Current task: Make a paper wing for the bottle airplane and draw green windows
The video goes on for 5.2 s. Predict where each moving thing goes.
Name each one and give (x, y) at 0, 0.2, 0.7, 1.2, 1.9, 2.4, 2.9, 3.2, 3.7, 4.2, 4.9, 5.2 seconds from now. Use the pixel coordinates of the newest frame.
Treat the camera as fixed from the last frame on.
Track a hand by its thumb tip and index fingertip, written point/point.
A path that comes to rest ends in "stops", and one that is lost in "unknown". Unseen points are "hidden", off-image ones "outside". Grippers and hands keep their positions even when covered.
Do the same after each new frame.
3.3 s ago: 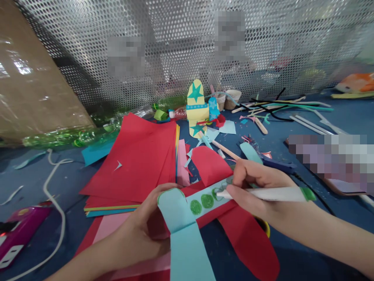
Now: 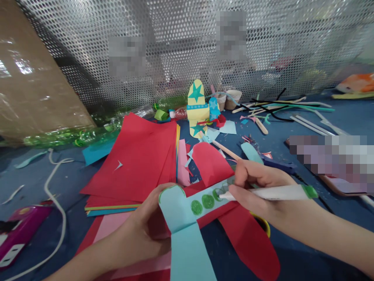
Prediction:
white marker with green end: (268, 194) (269, 193) (270, 193) (269, 193) (271, 193) (273, 192) (275, 190) (275, 191) (277, 190) stops
right hand: (228, 187)/(246, 196) (231, 191)/(248, 199) (230, 190)/(248, 198) (230, 189)/(249, 198) (232, 191)/(252, 201) (227, 190)/(249, 198) (239, 185)/(257, 196) stops

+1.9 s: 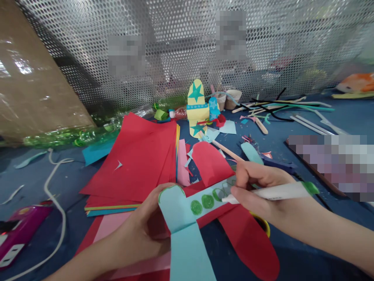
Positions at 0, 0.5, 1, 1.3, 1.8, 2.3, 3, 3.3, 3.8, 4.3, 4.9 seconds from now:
right hand: (232, 191)/(252, 201) (227, 191)/(249, 198) (239, 185)/(256, 196) (239, 185)/(257, 196) (240, 184)/(256, 195) (239, 183)/(255, 193) (240, 184)/(258, 195) (239, 185)/(257, 194) (237, 181)/(254, 193) stops

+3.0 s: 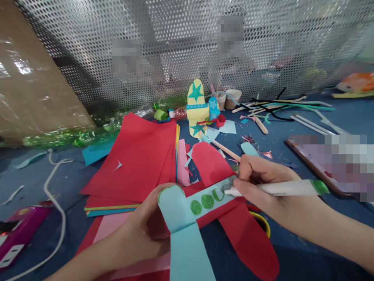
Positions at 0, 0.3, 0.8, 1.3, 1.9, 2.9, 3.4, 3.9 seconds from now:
white marker with green end: (277, 189) (277, 189) (275, 188) (274, 188) (276, 188) (269, 190) (272, 189) (268, 191)
right hand: (240, 184)/(258, 194) (239, 184)/(257, 194) (237, 181)/(254, 193) (236, 180)/(253, 192) (238, 181)/(254, 193) (230, 182)/(247, 193) (231, 183)/(249, 193) (228, 185)/(245, 194)

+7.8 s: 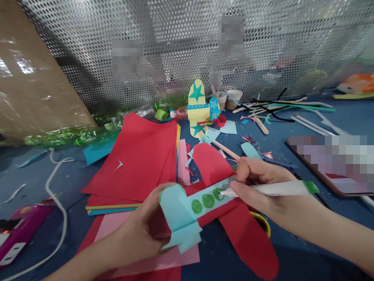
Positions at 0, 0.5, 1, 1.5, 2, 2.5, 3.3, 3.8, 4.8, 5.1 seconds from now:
right hand: (230, 186)/(250, 195) (231, 186)/(249, 196) (233, 187)/(253, 196) (230, 186)/(250, 195) (237, 185)/(255, 196) (239, 182)/(256, 194) (239, 181)/(256, 193) (237, 181)/(256, 194) (236, 183)/(255, 194) (236, 186)/(255, 196)

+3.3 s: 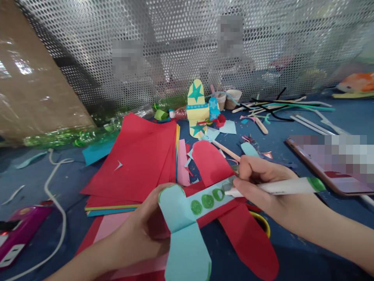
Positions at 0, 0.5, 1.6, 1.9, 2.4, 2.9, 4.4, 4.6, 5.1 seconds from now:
right hand: (239, 181)/(255, 193) (237, 180)/(255, 194) (236, 183)/(255, 194) (235, 186)/(255, 196) (235, 187)/(255, 196) (237, 184)/(255, 194) (229, 182)/(248, 193) (231, 184)/(250, 194) (233, 184)/(250, 194)

